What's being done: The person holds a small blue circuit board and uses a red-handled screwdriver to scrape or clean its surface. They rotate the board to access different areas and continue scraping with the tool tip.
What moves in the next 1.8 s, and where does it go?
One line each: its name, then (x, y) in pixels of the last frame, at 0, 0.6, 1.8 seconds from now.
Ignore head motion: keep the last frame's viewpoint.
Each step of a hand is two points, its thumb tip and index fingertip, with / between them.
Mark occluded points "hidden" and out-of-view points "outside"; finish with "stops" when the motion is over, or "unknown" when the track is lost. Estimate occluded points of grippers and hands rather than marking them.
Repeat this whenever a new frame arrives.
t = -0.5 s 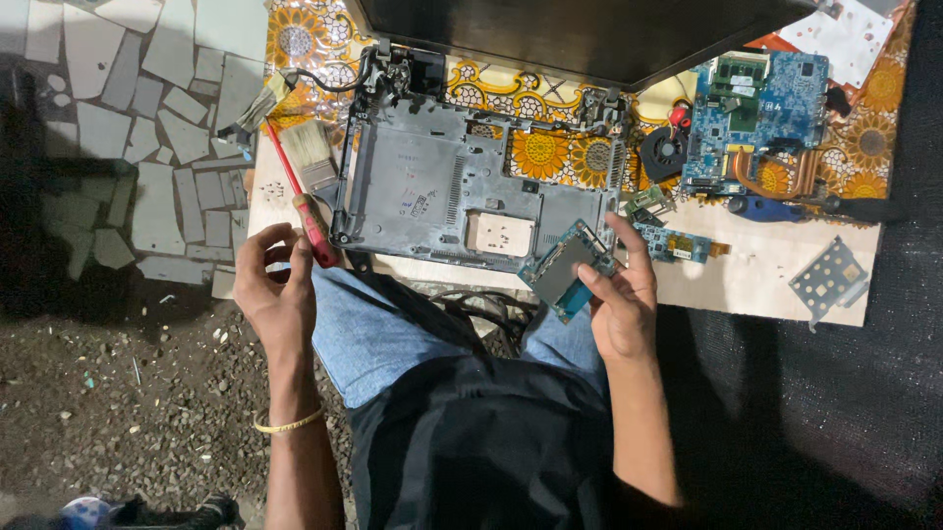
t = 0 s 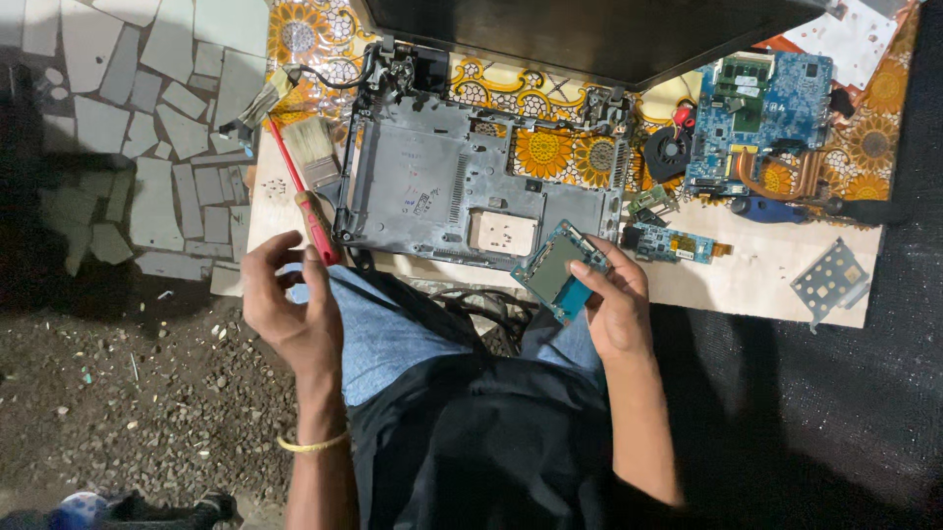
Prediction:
small blue circuit board with metal plate: (561, 271) (528, 303) (507, 288)
left hand: (305, 247)/(292, 234) (501, 316)/(487, 285) (478, 300)/(472, 260)
right hand: (573, 270)/(581, 239) (532, 285)/(536, 255) (529, 296)/(530, 272)

